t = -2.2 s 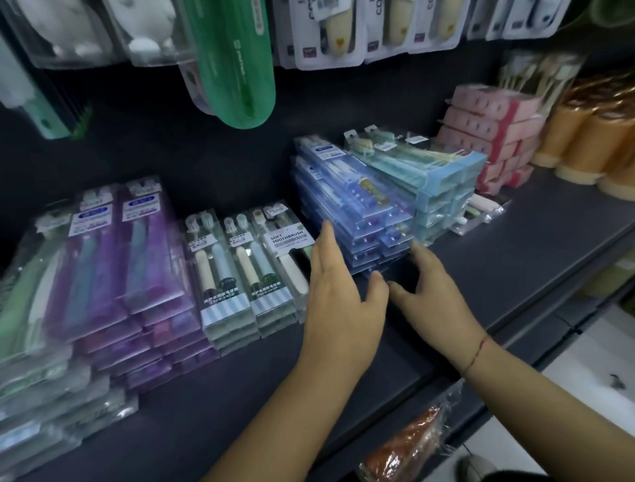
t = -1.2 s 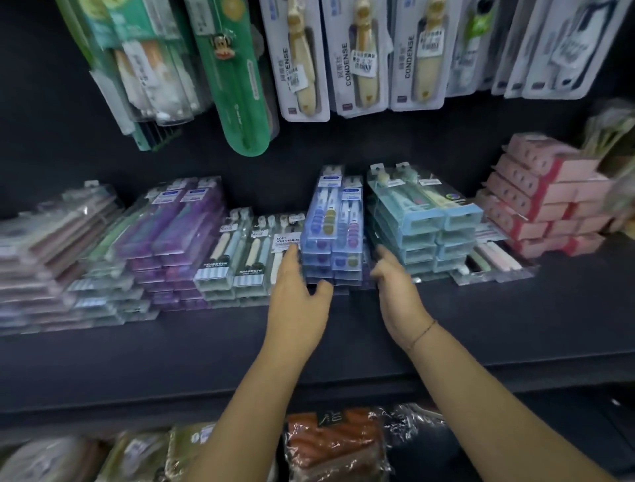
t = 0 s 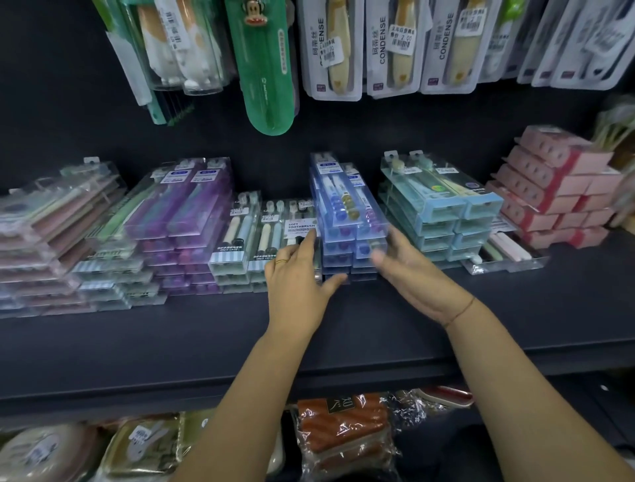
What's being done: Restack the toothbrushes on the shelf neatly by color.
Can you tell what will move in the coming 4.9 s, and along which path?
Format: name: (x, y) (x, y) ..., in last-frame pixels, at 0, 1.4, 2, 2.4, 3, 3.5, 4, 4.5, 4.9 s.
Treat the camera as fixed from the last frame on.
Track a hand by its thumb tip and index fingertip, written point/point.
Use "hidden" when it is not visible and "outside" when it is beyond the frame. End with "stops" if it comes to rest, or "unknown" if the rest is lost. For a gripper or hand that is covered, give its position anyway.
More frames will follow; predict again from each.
left hand: (344, 269)/(312, 223) (349, 279)/(314, 222) (347, 279)/(318, 224) (336, 276)/(314, 224) (335, 214)/(302, 210) (340, 187)/(347, 198) (329, 163)/(352, 190) (324, 169)/(357, 194) (347, 199)/(338, 197)
right hand: (362, 251)/(366, 222) (389, 178)/(365, 196) (380, 173)/(358, 194) (379, 170)/(361, 187) (396, 185)/(351, 206) (358, 281)/(370, 214) (379, 205)/(366, 199) (369, 211)/(380, 178) (353, 234)/(365, 185)

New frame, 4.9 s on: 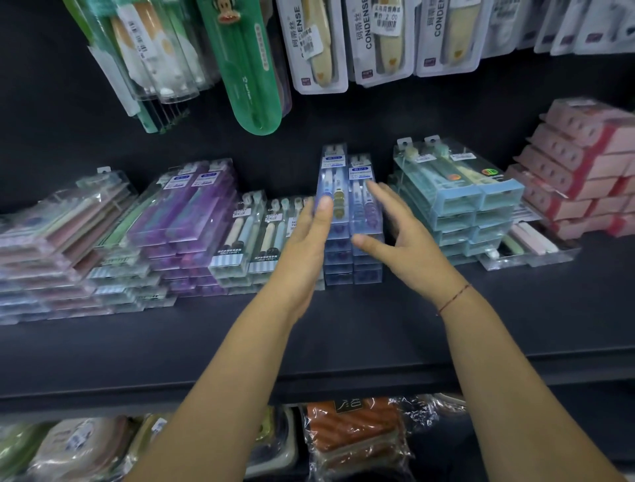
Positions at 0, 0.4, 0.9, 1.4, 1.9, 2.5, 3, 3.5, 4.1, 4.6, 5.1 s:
left hand: (338, 198)/(336, 195) (350, 235)/(339, 209) (330, 236)/(331, 207) (327, 237)/(328, 213) (338, 270)/(322, 229) (342, 258)/(322, 227) (341, 272)/(315, 225) (346, 267)/(317, 228) (345, 257)/(322, 234) (343, 260)/(326, 225) (340, 258)/(321, 225)
right hand: (350, 233)/(364, 181) (356, 244)/(365, 190) (360, 238)/(368, 194) (362, 240)/(376, 194) (358, 265)/(374, 220) (361, 266)/(373, 226) (360, 276)/(373, 231) (356, 268)/(371, 229) (353, 262)/(369, 235) (360, 262)/(372, 238) (361, 263)/(369, 239)

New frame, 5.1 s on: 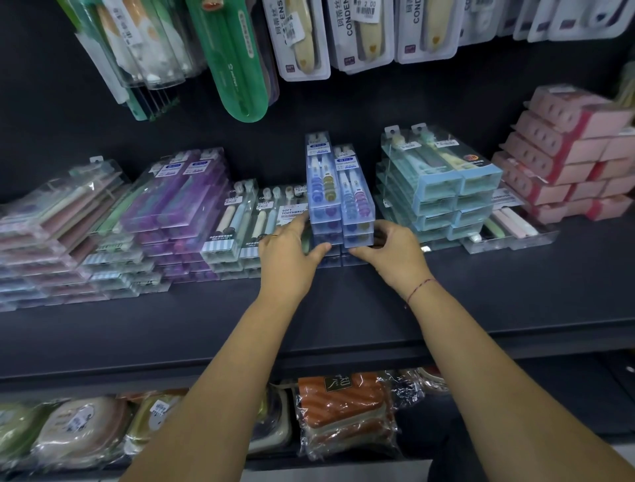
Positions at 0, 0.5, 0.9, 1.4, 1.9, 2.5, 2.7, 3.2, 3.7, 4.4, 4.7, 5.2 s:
stack of teal toothbrush packs: (438, 184) (438, 184) (438, 184) (438, 184) (438, 184) (438, 184) (438, 184) (438, 184) (438, 184) (428, 191) (424, 190) (404, 197)
left hand: (328, 243)/(311, 211) (327, 250)/(312, 214) (329, 249)/(309, 208) (329, 246)/(311, 211) (306, 260)/(290, 229) (325, 224)/(306, 197) (321, 220)/(312, 196) (415, 271)/(396, 235) (447, 273)/(404, 233) (454, 266)/(399, 224) (452, 259)/(396, 223) (439, 276)/(379, 240)
right hand: (349, 248)/(357, 225) (349, 255)/(360, 227) (346, 253)/(359, 215) (342, 248)/(363, 208) (349, 247)/(363, 208) (347, 227)/(369, 193) (347, 222)/(362, 193) (501, 232)/(504, 222) (445, 258)/(474, 227) (442, 244)/(445, 227) (441, 249)/(432, 223) (430, 262)/(408, 234)

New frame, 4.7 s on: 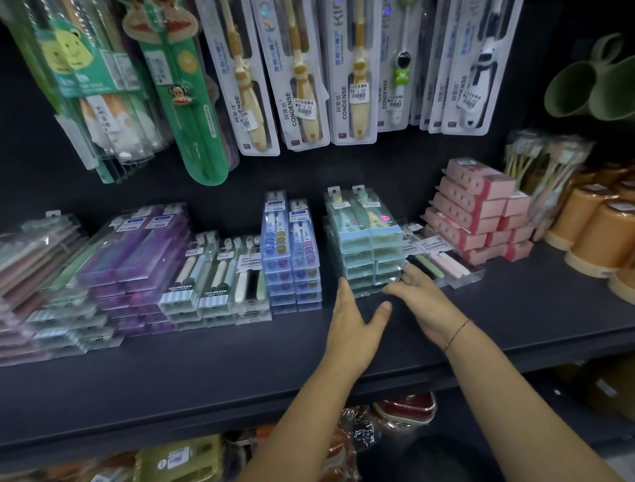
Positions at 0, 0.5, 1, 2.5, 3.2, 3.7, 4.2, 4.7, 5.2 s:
stack of teal toothbrush packs: (364, 241) (348, 248) stops
clear pack with pink and white toothbrushes: (446, 259) (446, 259) (446, 259) (446, 259) (446, 259) (446, 259) (446, 259) (441, 256) (426, 258)
left hand: (390, 300)/(344, 269) (379, 316)/(329, 285) (385, 346)/(365, 294) (376, 335)/(355, 295) (369, 333)/(352, 295) (374, 337)/(357, 295) (375, 338)/(360, 296) (459, 309)/(431, 268) (450, 322)/(423, 277)
right hand: (382, 291)/(373, 269) (373, 303)/(354, 279) (385, 232)/(351, 240) (394, 297)/(382, 265) (361, 293)/(365, 258) (361, 284)/(369, 249) (363, 282)/(374, 248) (444, 284)/(457, 257) (434, 287)/(452, 260)

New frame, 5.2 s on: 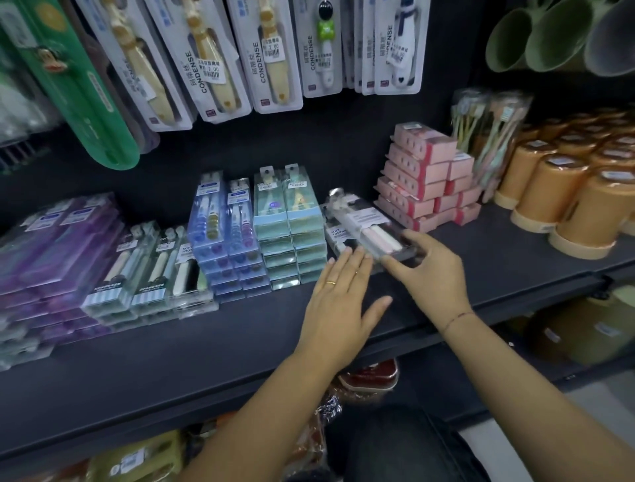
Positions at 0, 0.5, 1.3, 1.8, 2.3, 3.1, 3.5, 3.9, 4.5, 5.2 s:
clear pack with pink and white toothbrushes: (371, 230) (342, 236) (345, 210) stops
clear pack with black and green toothbrushes: (342, 240) (349, 266) (342, 267) (340, 268) (340, 268) (340, 268) (340, 268) (340, 268) hidden hidden
stack of pink boxes: (428, 183) (428, 183) (428, 183) (428, 183) (420, 187) (394, 215) (392, 215) (391, 213) (394, 223) (394, 223)
pink box with white label: (457, 161) (457, 161) (457, 161) (457, 161) (457, 161) (457, 161) (457, 161) (457, 161) (412, 181) (434, 196)
left hand: (391, 292)/(367, 249) (297, 227)/(283, 193) (395, 243)/(378, 205) (443, 215)/(395, 199) (447, 226)/(405, 200) (425, 294)/(395, 260) (399, 292)/(380, 265) (400, 288)/(379, 258) (385, 188)/(351, 172) (376, 160)/(364, 172)
right hand: (381, 259)/(399, 230) (356, 241)/(352, 228) (445, 210)/(435, 209) (481, 165)/(469, 175) (467, 171)/(441, 179) (437, 201)/(409, 215) (424, 266)/(419, 217) (413, 259)/(417, 213) (394, 200)/(403, 162) (423, 202)/(424, 182)

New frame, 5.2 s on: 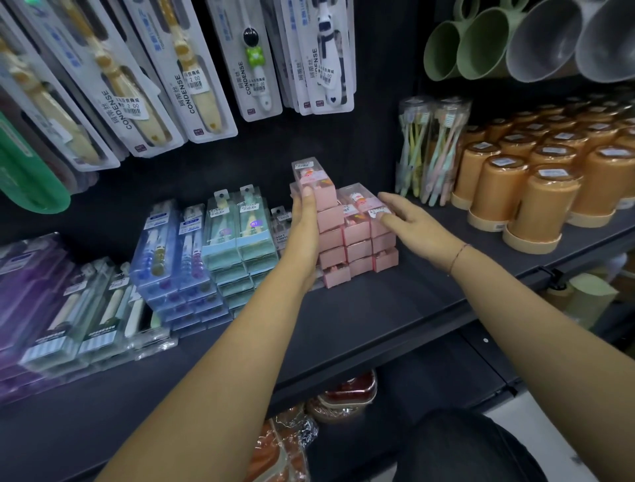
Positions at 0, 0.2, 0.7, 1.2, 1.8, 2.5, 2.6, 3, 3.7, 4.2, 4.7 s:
pink box with shiny sticker: (314, 182) (314, 182) (355, 177) (346, 198) (346, 198) (346, 198) (346, 198) (346, 198) (346, 198) (346, 197) (341, 196)
left hand: (318, 179)/(316, 189) (304, 177)/(318, 188) (307, 184)/(321, 190) (354, 271)/(300, 216) (337, 269)/(295, 233) (346, 262)/(297, 228) (345, 262)/(297, 229) (345, 263)/(300, 235) (346, 259)/(301, 236) (340, 217)/(309, 190) (335, 232)/(311, 194)
right hand: (376, 213)/(377, 193) (338, 177)/(343, 158) (348, 190)/(355, 163) (368, 276)/(374, 218) (367, 264)/(374, 225) (368, 261)/(376, 223) (373, 259)/(376, 226) (374, 259)/(378, 229) (370, 253)/(377, 227) (350, 224)/(342, 183) (342, 223)/(340, 188)

